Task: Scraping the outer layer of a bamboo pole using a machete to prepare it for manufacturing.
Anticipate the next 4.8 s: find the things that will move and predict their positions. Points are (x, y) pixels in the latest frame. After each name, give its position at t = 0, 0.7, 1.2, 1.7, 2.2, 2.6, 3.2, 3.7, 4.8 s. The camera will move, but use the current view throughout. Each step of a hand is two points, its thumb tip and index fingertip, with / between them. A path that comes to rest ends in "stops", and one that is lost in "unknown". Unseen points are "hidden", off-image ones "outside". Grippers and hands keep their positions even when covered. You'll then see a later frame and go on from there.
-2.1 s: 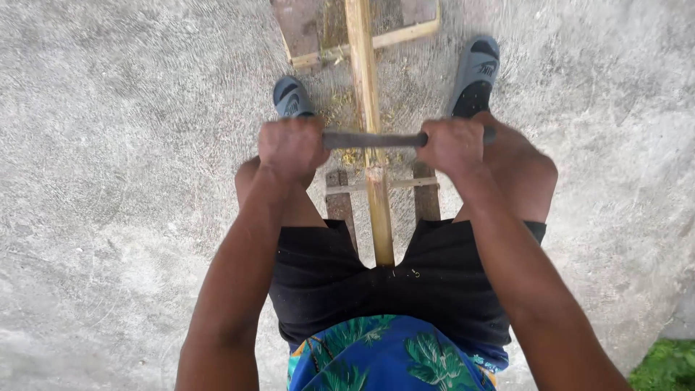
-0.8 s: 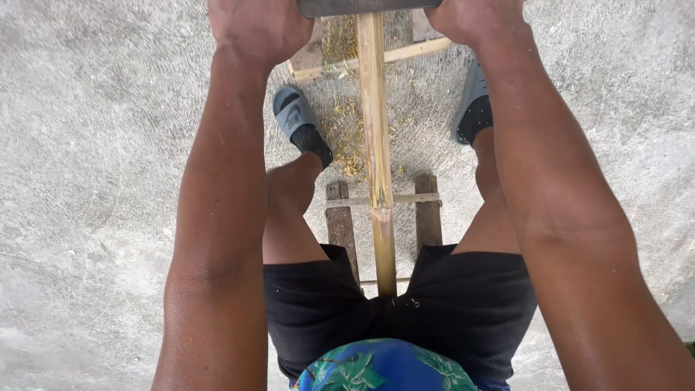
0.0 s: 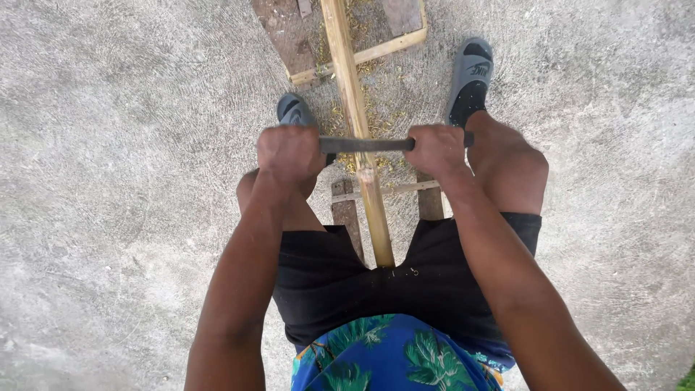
machete: (367, 144) (351, 27) (375, 126) (385, 134) (376, 174) (366, 165) (374, 136) (371, 130) (368, 51)
bamboo pole: (354, 109) (354, 109) (354, 109) (367, 128) (379, 130) (382, 127) (378, 120) (381, 132) (384, 124)
left hand: (319, 149)/(305, 153) (293, 26)/(278, 20) (325, 115)/(320, 97) (396, 194)/(373, 194) (402, 192)/(371, 187) (402, 195)/(382, 189) (399, 194)/(380, 191) (400, 197)/(377, 191) (403, 196)/(386, 195)
right hand: (409, 145)/(412, 143) (400, 35)/(406, 33) (400, 147)/(420, 143) (406, 170)/(420, 164) (394, 189)/(418, 184) (388, 183)/(416, 177) (393, 157)/(418, 162) (391, 155)/(418, 152) (392, 83)/(417, 98)

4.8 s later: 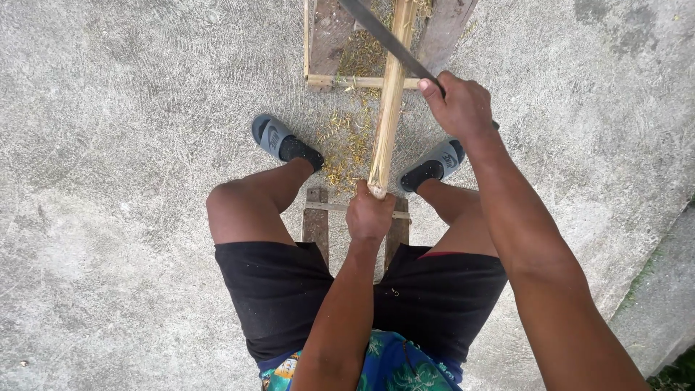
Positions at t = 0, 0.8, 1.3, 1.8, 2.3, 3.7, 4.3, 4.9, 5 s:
machete: (404, 55) (393, 86) (396, 62) (399, 51) (367, 141) (387, 85) (392, 73) (375, 125) (397, 75)
right hand: (417, 91)/(431, 113) (412, 104)/(432, 118) (418, 86)/(427, 97) (417, 70)/(435, 83) (390, 151)/(406, 158) (407, 106)/(421, 122) (412, 92)/(428, 107) (401, 141)/(415, 153) (413, 99)/(425, 116)

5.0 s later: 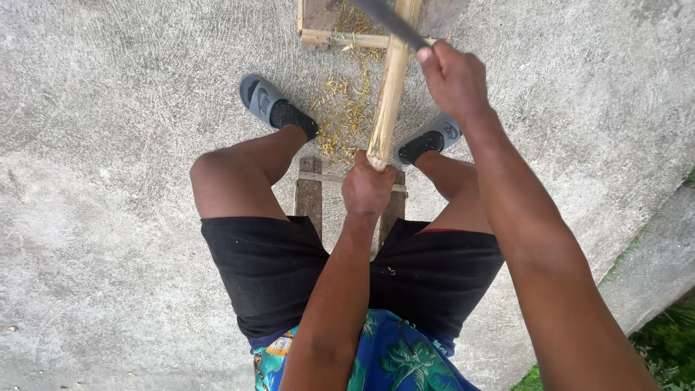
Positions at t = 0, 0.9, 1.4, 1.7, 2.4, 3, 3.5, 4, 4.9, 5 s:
machete: (402, 29) (371, 132) (373, 103) (367, 154) (375, 172) (401, 148) (392, 140) (385, 135) (369, 152) (391, 129)
bamboo pole: (390, 98) (390, 101) (390, 97) (391, 106) (394, 125) (399, 127) (397, 125) (397, 125) (387, 127) (388, 136)
left hand: (391, 170)/(373, 165) (391, 170)/(370, 162) (391, 172)/(374, 166) (394, 170)/(369, 159) (398, 201)/(384, 188) (394, 211)/(376, 205) (402, 213)/(395, 208) (390, 206)/(370, 197) stops
right hand: (418, 58)/(428, 79) (395, 137)/(412, 147) (399, 118)/(414, 131) (390, 162)/(408, 168) (398, 181)/(412, 185) (420, 166)/(429, 177) (408, 164)/(424, 175) (410, 145)/(421, 159) (388, 175)/(406, 183) (398, 159)/(409, 172)

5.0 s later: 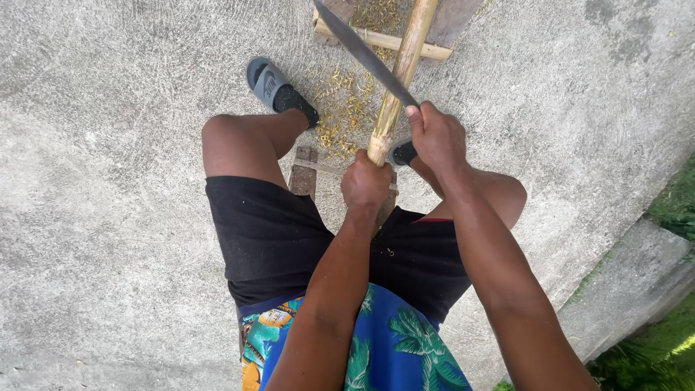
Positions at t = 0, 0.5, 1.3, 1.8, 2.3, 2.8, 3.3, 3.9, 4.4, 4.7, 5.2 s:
machete: (397, 89) (425, 3) (406, 67) outside outside (379, 79) outside (418, 15) (366, 134) (419, 37) outside
bamboo pole: (393, 100) (401, 79) (400, 87) (403, 85) (404, 81) (398, 92) (402, 88) (402, 90) (400, 94) (403, 94) (406, 90)
left hand: (386, 168)/(368, 160) (390, 163)/(373, 157) (390, 164)/(370, 160) (394, 165)/(373, 158) (392, 165)/(374, 161) (393, 164)/(371, 163) (394, 166)/(375, 165) (391, 171)/(373, 166) (391, 176)/(374, 170) (395, 177)/(378, 170) (394, 174)/(379, 167)
right hand: (402, 119)/(409, 135) (440, 30)/(449, 54) (422, 88)/(434, 105) (443, 27)/(450, 49) outside/(462, 18) (401, 97)/(411, 107) (453, 7)/(459, 33) (439, 37)/(450, 58) (394, 143)/(406, 153) (435, 65)/(440, 84) outside/(462, 24)

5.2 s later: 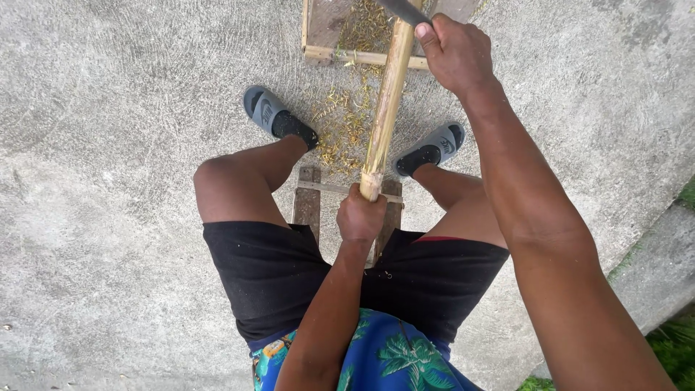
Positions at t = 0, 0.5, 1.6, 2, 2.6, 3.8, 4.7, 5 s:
machete: (402, 9) (381, 80) (421, 14) (403, 50) (404, 60) (377, 172) outside outside
bamboo pole: (386, 113) (381, 120) (386, 117) (384, 118) (383, 123) (387, 131) (387, 97) (387, 97)
left hand: (381, 196)/(367, 189) (380, 202)/(366, 197) (384, 201)/(369, 196) (382, 203)/(369, 199) (385, 205)/(371, 201) (385, 224)/(364, 213) outside outside
right hand: (418, 25)/(431, 47) (400, 97)/(414, 109) (430, 29)/(439, 54) (418, 69)/(425, 87) (419, 87)/(426, 104) (393, 191)/(403, 192) outside/(464, 15) outside

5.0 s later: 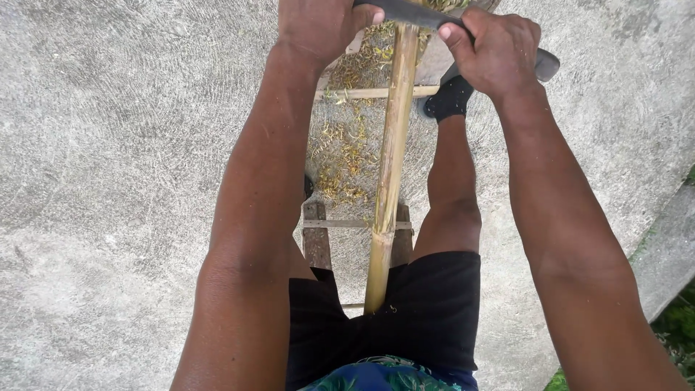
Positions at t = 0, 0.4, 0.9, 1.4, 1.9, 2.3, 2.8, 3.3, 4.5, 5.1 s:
machete: (415, 14) (407, 79) (397, 188) (406, 21) (402, 81) (399, 207) (395, 152) (395, 108) (403, 76) (397, 227)
left hand: (380, 18)/(361, 7) (375, 81)/(355, 70) (370, 197)/(345, 186) (374, 29)/(358, 19) (371, 85)/(344, 75) (353, 206)/(339, 205) (337, 128)/(313, 138) (334, 80)/(305, 92) (330, 53)/(311, 66) (332, 218)/(321, 225)
right hand: (447, 33)/(466, 44) (429, 91)/(453, 104) (416, 195)/(436, 202) (432, 43)/(442, 46) (423, 92)/(445, 106) (424, 213)/(436, 202) (437, 146)/(461, 166) (444, 106)/(460, 130) (457, 75)/(466, 99) (453, 203)/(466, 221)

